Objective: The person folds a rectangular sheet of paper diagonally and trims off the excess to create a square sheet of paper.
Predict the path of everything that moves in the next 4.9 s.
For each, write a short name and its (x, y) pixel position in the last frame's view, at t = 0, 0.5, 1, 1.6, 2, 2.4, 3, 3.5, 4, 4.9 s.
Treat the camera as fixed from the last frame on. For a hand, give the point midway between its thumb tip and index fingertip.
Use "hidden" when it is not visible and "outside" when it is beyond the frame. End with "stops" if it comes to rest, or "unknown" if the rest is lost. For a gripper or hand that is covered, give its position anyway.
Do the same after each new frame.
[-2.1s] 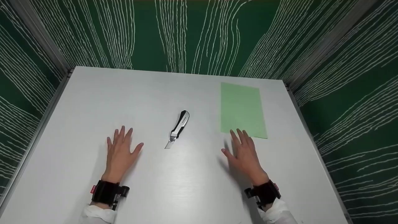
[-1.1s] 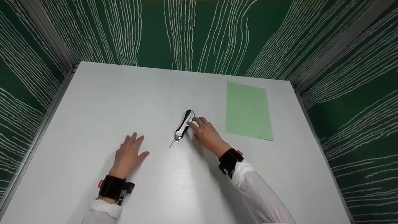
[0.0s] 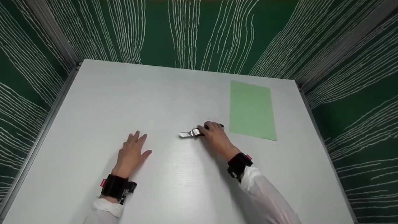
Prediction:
black and silver utility knife: (202, 131) (237, 143) (261, 150) stops
light green paper sheet: (252, 110) (252, 110) (252, 110) (252, 110) (252, 110) (251, 109) (214, 111) (199, 118) (193, 126) (188, 133)
right hand: (210, 129) (245, 141) (268, 148) (266, 146) (253, 130) (248, 127) (224, 132) (215, 138) (214, 145) (214, 153)

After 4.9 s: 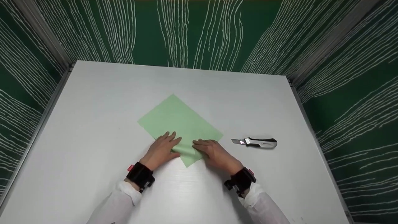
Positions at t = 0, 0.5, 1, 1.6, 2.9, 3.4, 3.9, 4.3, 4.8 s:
left hand: (188, 145) (184, 143) (183, 143) (183, 139) (189, 141) (188, 140) stops
right hand: (207, 148) (208, 148) (213, 142) (218, 136) (200, 148) (197, 149) unknown

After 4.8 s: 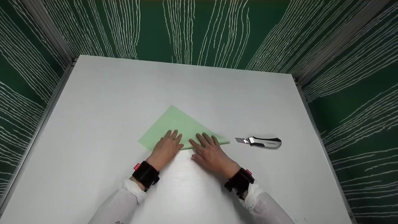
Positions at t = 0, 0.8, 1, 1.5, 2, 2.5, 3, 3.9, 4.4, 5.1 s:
left hand: (189, 139) (189, 139) (189, 139) (189, 139) (189, 140) (195, 149) (199, 155) stops

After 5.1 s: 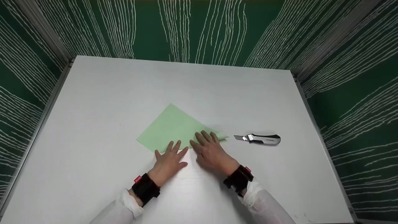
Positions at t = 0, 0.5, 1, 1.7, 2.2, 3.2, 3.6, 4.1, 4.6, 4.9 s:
right hand: (203, 145) (201, 150) (200, 151) (206, 149) (209, 150) (220, 149) (225, 148) (230, 148) (234, 147) (235, 143)

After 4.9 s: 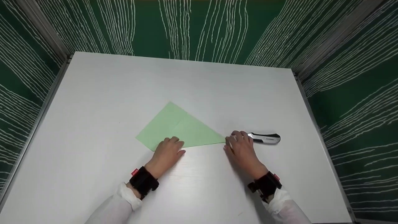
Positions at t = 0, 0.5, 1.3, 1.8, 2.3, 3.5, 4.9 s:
left hand: (191, 146) (185, 128) (182, 132) stops

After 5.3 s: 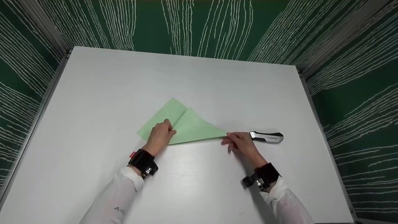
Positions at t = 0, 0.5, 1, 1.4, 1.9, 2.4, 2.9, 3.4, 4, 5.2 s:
left hand: (181, 130) (182, 129) (181, 129) (181, 130) (181, 130) (182, 126) (209, 135) (218, 146) (218, 148) (199, 131)

